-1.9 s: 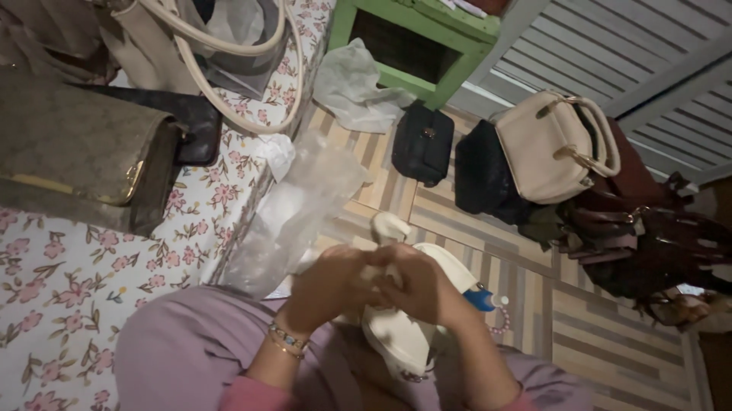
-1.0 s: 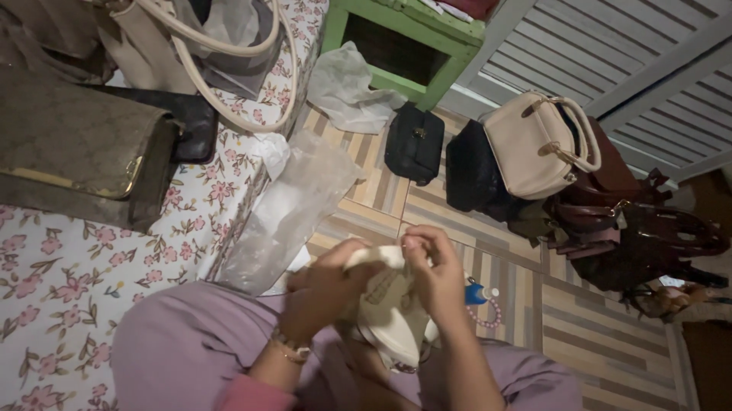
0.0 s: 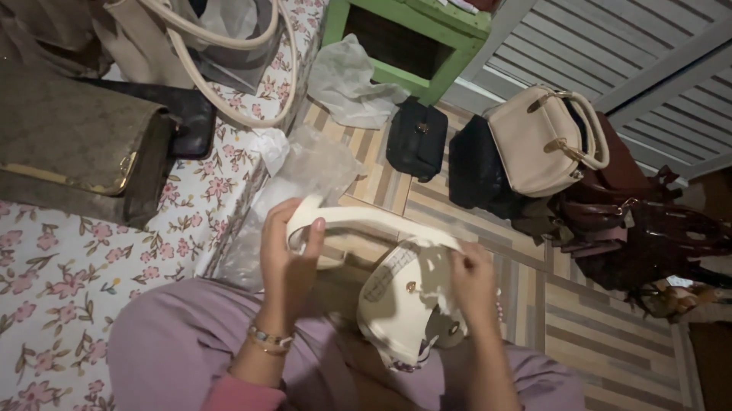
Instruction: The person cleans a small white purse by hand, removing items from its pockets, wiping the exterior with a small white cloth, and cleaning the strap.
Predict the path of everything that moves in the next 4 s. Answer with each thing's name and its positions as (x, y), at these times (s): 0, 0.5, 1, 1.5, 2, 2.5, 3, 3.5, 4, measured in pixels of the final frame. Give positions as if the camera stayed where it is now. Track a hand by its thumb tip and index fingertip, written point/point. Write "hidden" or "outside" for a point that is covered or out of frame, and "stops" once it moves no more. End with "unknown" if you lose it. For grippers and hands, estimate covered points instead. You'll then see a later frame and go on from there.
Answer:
white purse strap: (360, 218) (322, 247) (397, 260) (394, 274) (400, 267) (400, 272) (389, 279) (400, 257) (386, 257)
left hand: (326, 227)/(306, 212) (391, 269)/(407, 254) (394, 288)/(406, 281) (392, 277)/(389, 270) (395, 279)/(399, 270) (395, 277)/(402, 279) (387, 267)/(390, 275) (392, 276)/(393, 278) (392, 263)/(384, 254)
right hand: (446, 251)/(446, 248) (403, 295)/(389, 249) (411, 270)/(425, 248) (417, 272)/(405, 269) (405, 279)/(411, 245) (408, 272)/(417, 248) (406, 283)/(400, 273) (408, 269)/(409, 259) (388, 278)/(397, 273)

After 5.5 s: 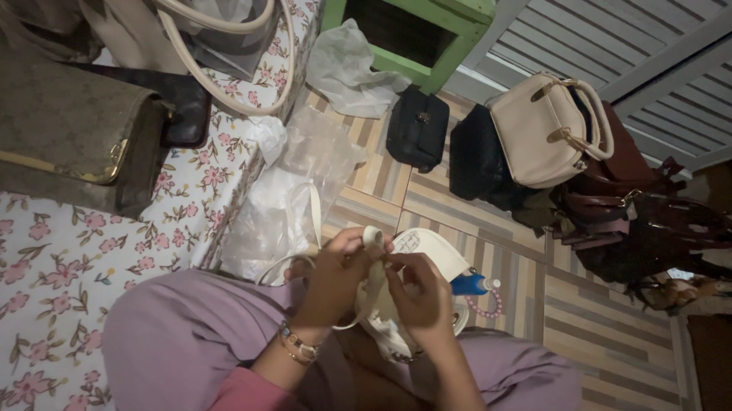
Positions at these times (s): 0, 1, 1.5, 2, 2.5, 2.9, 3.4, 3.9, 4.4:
white purse strap: (373, 251) (385, 259) (389, 257) (387, 252) (390, 255) (405, 264) (398, 262) (391, 272) (404, 275)
left hand: (381, 248)/(382, 237) (375, 264)/(394, 262) (388, 256)/(389, 250) (387, 257)/(384, 259) (392, 263)/(382, 268) (403, 278)/(402, 278) (403, 272)/(400, 276) (396, 271)/(399, 250) (402, 289)/(393, 273)
right hand: (390, 269)/(388, 263) (404, 271)/(390, 268) (397, 264)/(386, 272) (395, 275)/(397, 266) (391, 273)/(394, 262) (409, 271)/(407, 269) (414, 265)/(414, 259) (403, 281)/(399, 272) (410, 281)/(405, 274)

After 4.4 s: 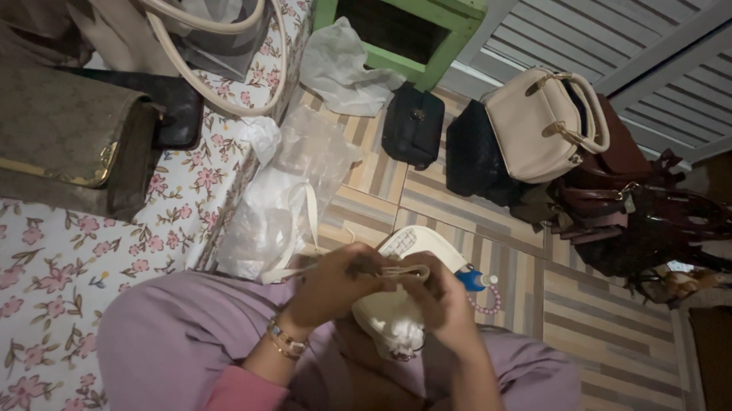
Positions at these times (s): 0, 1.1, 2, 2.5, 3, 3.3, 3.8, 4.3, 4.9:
white purse strap: (398, 273) (387, 273) (396, 256) (378, 242) (384, 235) (379, 236) (372, 229) (345, 224) (371, 248)
left hand: (396, 287)/(387, 272) (390, 280)/(380, 268) (383, 266)/(392, 272) (370, 250)/(380, 239) (374, 252)/(382, 236) (381, 255)/(386, 240) (373, 245)/(354, 217) (335, 236)/(321, 212) (343, 254)/(354, 225)
right hand: (404, 279)/(399, 272) (409, 261)/(394, 277) (410, 264)/(410, 260) (385, 262)/(383, 247) (387, 258)/(381, 253) (387, 254)/(378, 249) (362, 247)/(379, 232) (357, 260)/(352, 252) (429, 185)/(409, 181)

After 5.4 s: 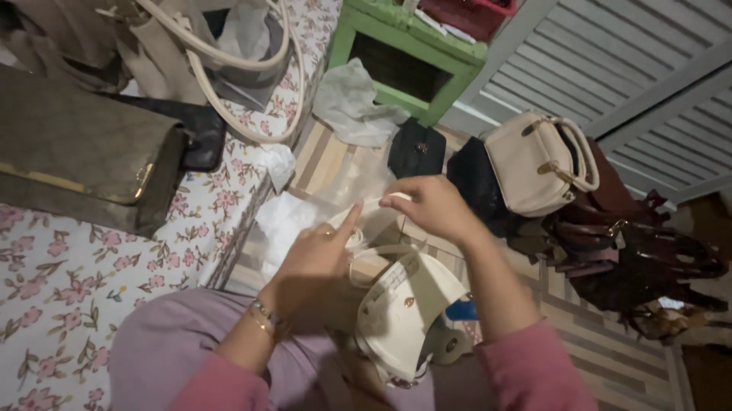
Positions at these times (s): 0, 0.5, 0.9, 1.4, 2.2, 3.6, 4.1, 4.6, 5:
white purse strap: (359, 224) (345, 244) (327, 215) (313, 214) (327, 213) (357, 245) (336, 227) (305, 214) (311, 218)
left hand: (350, 257)/(360, 205) (360, 263)/(343, 202) (340, 236)/(312, 190) (312, 217)/(289, 184) (320, 204)/(300, 181) (359, 250)/(353, 208) (357, 247)/(342, 206) (295, 207)/(285, 190) (294, 210)/(286, 191)
right hand: (384, 201)/(381, 200) (363, 177)/(367, 175) (368, 164)/(374, 162) (323, 243)/(332, 241) (329, 238)/(340, 227) (361, 232)/(364, 232) (340, 252)/(333, 227) (327, 274)/(332, 266) (351, 261)/(353, 243)

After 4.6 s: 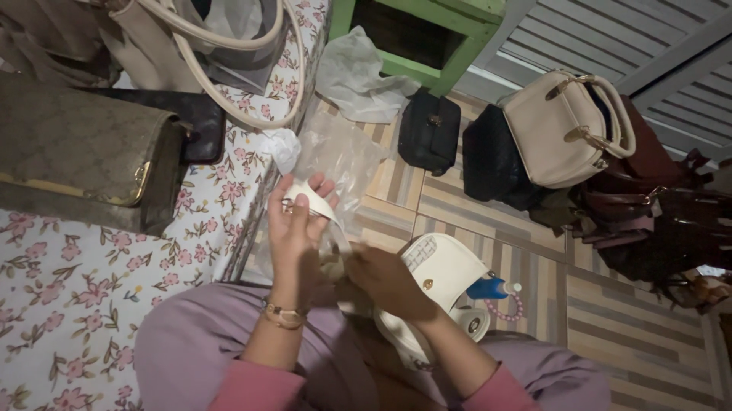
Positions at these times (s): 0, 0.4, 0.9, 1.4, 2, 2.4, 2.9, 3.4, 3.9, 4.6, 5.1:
white purse strap: (312, 203) (319, 208) (327, 207) (350, 227) (370, 238) (347, 228) (328, 235) (339, 231) (351, 250) (358, 245) (360, 242)
left hand: (301, 198)/(289, 179) (299, 201)/(290, 181) (322, 208)/(306, 179) (335, 230)/(331, 197) (374, 262)/(358, 198) (350, 248)/(340, 203) (313, 208)/(302, 185) (332, 227)/(325, 189) (360, 273)/(353, 198) (376, 263)/(369, 222) (385, 259)/(366, 217)
right hand: (340, 265)/(345, 256) (364, 249)/(365, 230) (345, 229)/(340, 230) (356, 247)/(357, 246) (383, 243)/(374, 227) (357, 246)/(363, 239) (345, 275)/(350, 266) (357, 260)/(358, 259) (390, 254)/(375, 233) (368, 262)/(366, 235) (370, 252)/(368, 231)

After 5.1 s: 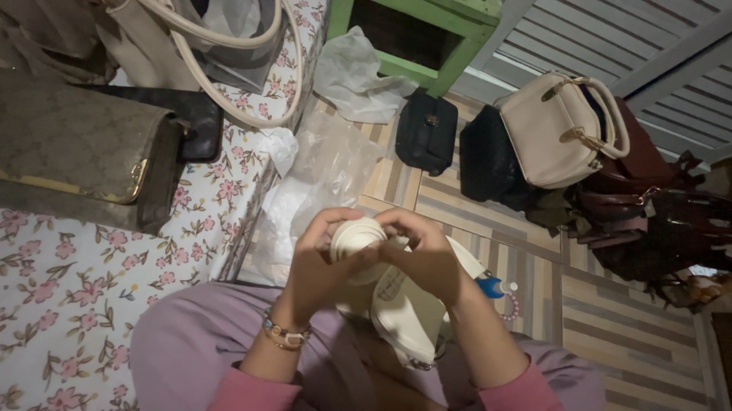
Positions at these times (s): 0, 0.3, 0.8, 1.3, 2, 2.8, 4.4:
white purse strap: (358, 241) (363, 230) (365, 234) (326, 217) (273, 197) (375, 254) (347, 236)
left hand: (383, 257)/(363, 216) (367, 251)/(354, 213) (376, 240)/(362, 218) (316, 198)/(324, 224) (254, 191)/(271, 213) (399, 263)/(392, 257) (368, 256)/(366, 242)
right hand: (368, 251)/(366, 230) (367, 250)/(375, 229) (368, 237)/(370, 216) (376, 262)/(371, 255) (401, 269)/(401, 270) (444, 221)/(440, 215) (365, 255)/(374, 247)

